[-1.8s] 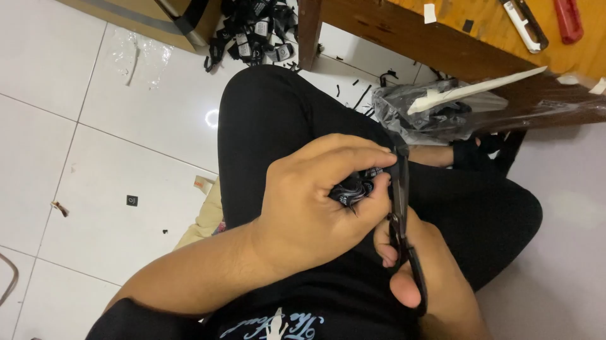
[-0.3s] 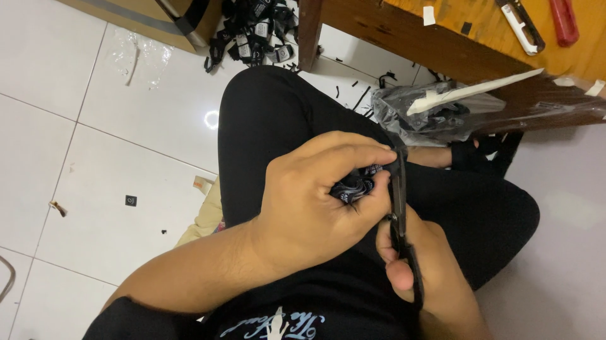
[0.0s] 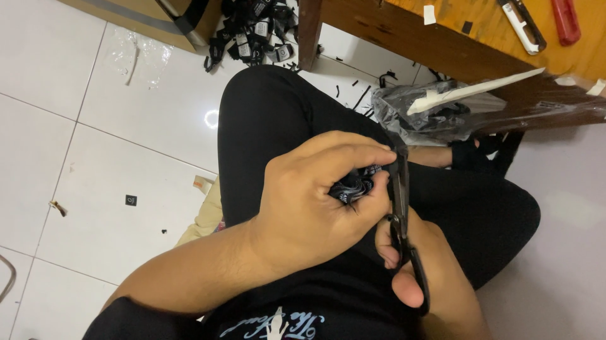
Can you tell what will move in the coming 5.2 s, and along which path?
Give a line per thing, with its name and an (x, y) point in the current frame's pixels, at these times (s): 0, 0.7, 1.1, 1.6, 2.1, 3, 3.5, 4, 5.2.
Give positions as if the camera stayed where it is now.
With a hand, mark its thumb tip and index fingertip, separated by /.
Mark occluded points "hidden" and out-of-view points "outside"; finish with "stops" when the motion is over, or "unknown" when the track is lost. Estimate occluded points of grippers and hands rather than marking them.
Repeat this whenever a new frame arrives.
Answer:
large black-handled scissors: (400, 217) (396, 218) (395, 218) (401, 217) (402, 217) (400, 214) (414, 211) (411, 212) (475, 184)
bundle of black printed fabric labels: (357, 183) (355, 184) (354, 182) (352, 173) (353, 178) (353, 178) (351, 182) (360, 183) (390, 187)
left hand: (381, 179)/(386, 155) (381, 180)/(385, 157) (380, 179)/(383, 155) (381, 176)/(376, 129) (384, 176)/(386, 159) (386, 177)/(384, 151) (382, 177)/(386, 157) (388, 182)/(392, 166) (379, 201)/(388, 172)
right hand: (420, 292)/(389, 258) (406, 280)/(382, 254) (399, 273)/(378, 248) (404, 272)/(368, 217) (407, 282)/(366, 225) (398, 271)/(371, 194) (424, 284)/(376, 195) (427, 290)/(369, 213) (407, 234)/(439, 144)

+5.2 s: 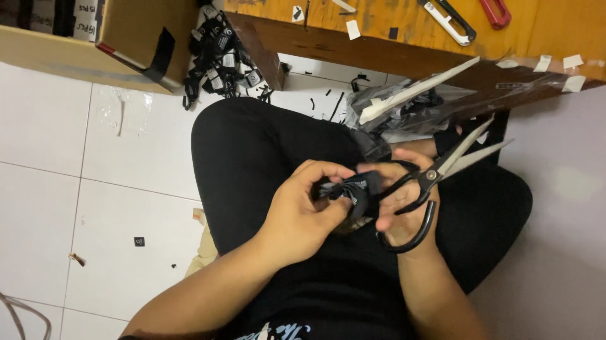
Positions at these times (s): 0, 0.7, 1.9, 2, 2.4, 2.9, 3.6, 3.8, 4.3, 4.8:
large black-handled scissors: (430, 176) (418, 182) (426, 182) (421, 185) (419, 182) (450, 188) (431, 188) (443, 177) (398, 182) (403, 184)
bundle of black printed fabric labels: (352, 191) (360, 190) (357, 205) (356, 206) (354, 200) (359, 199) (353, 208) (358, 203) (358, 201) (361, 205)
left hand: (344, 206)/(350, 177) (353, 196)/(346, 178) (349, 208)/(359, 202) (350, 208)/(358, 199) (341, 202)/(350, 193) (341, 195)/(351, 205) (341, 196)/(348, 194) (339, 199)/(345, 184) (343, 206)/(350, 193) (350, 209)/(354, 196)
right hand: (372, 234)/(394, 142) (357, 204)/(388, 154) (367, 215)/(391, 159) (363, 220)/(386, 165) (362, 212)/(388, 157) (405, 204)/(415, 167) (371, 215)/(395, 168) (382, 200)/(416, 147) (340, 215)/(364, 163) (351, 214)/(368, 168)

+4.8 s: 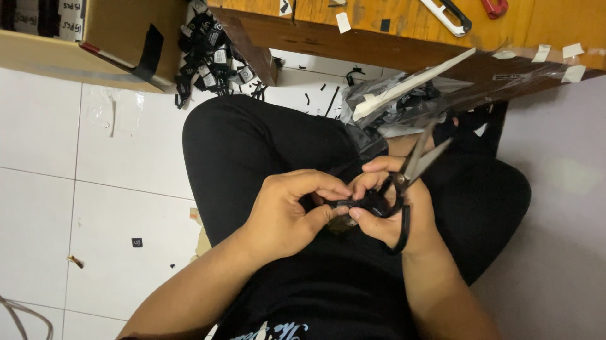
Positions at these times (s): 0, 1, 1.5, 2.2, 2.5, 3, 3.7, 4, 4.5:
large black-handled scissors: (401, 180) (394, 181) (411, 178) (416, 180) (407, 182) (406, 183) (402, 185) (396, 186) (393, 189)
bundle of black printed fabric labels: (358, 203) (356, 201) (349, 191) (346, 194) (345, 196) (347, 194) (345, 183) (342, 180) (341, 176)
left hand: (346, 208)/(350, 195) (339, 205)/(342, 189) (333, 191)/(337, 169) (331, 177)/(338, 169) (332, 180)/(341, 172) (339, 186)/(344, 173) (333, 176)/(338, 175) (330, 168)/(333, 168) (320, 160)/(325, 160)
right hand: (349, 213)/(366, 165) (340, 215)/(364, 154) (353, 214)/(373, 153) (358, 198)/(386, 150) (356, 198)/(378, 153) (357, 192)/(374, 159) (355, 193)/(369, 164) (354, 195)/(366, 168) (354, 196)/(362, 172)

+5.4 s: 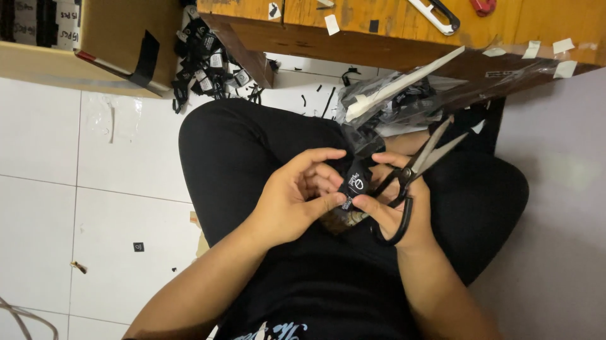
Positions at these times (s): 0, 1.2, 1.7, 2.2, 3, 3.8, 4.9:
large black-handled scissors: (406, 175) (480, 147) (513, 133) (536, 157) (529, 142) (466, 176) (427, 169)
bundle of black printed fabric labels: (354, 185) (412, 142) hidden hidden hidden hidden hidden
bundle of black printed fabric labels: hidden hidden hidden outside outside (377, 190) (344, 182)
left hand: (346, 199)/(342, 155) (385, 219)/(389, 204) unknown
right hand: (350, 201)/(375, 156) (419, 147)/(455, 125) (464, 118)/(505, 100) (481, 147)/(522, 118) (517, 138)/(533, 107) (379, 205)/(438, 132) (362, 199)/(397, 145)

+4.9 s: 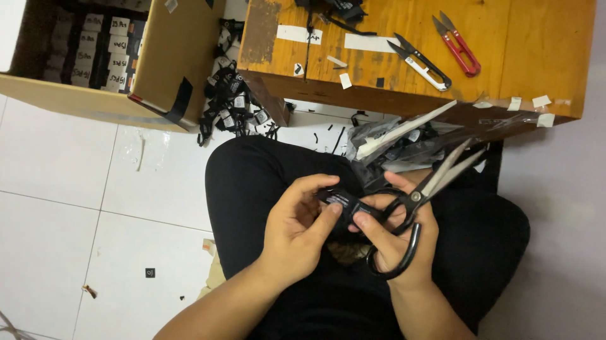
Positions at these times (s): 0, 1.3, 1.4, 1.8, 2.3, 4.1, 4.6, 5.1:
large black-handled scissors: (415, 197) (392, 200) (393, 200) (385, 201) (395, 193) (393, 195) (388, 196) (384, 203)
bundle of black printed fabric labels: (347, 206) (340, 195) (340, 196) (340, 195) (343, 197) (348, 215) (348, 214) (343, 222)
left hand: (337, 213)/(338, 181) (339, 208)/(347, 195) (336, 208)/(346, 203) (341, 213)/(343, 204) (340, 208)/(341, 205) unknown
right hand: (362, 220)/(391, 176) (352, 204)/(377, 171) (354, 205)/(377, 174) (349, 210)/(366, 175) (354, 214)/(372, 170) (358, 213)/(376, 175) (354, 215)/(371, 173) (347, 226)/(367, 177)

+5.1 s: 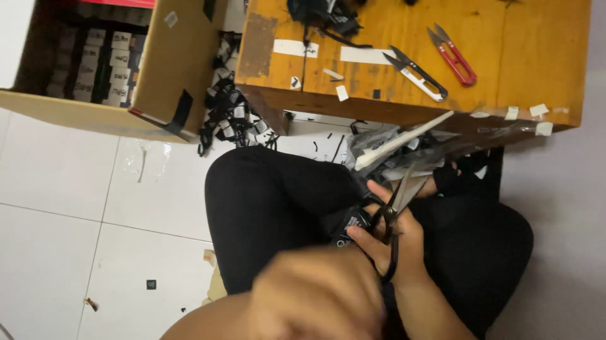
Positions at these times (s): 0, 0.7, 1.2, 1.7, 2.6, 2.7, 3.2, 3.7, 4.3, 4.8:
large black-handled scissors: (390, 212) (393, 193) (417, 213) (408, 222) (414, 220) (419, 216) (407, 230) (420, 216) (419, 203) (396, 201)
bundle of black printed fabric labels: (348, 231) (348, 214) (354, 230) (357, 230) (347, 239) (348, 232) (342, 223) (351, 227) (355, 223) (355, 233)
left hand: (336, 310)/(352, 310) outside/(433, 337) (346, 259)/(322, 201) (349, 233)/(354, 223) (348, 250)/(352, 255) (349, 244)/(354, 251) (341, 235)/(351, 229) (349, 240)/(359, 212) (344, 235)/(343, 226) (346, 246)/(342, 238)
right hand: (353, 235)/(373, 186) (354, 213)/(376, 171) (370, 235)/(399, 183) (358, 247)/(389, 195) (368, 244)/(387, 193) (370, 240)/(391, 191) (385, 280)/(386, 202) (377, 237)/(395, 189) (379, 227)/(389, 186) (363, 230)/(372, 189)

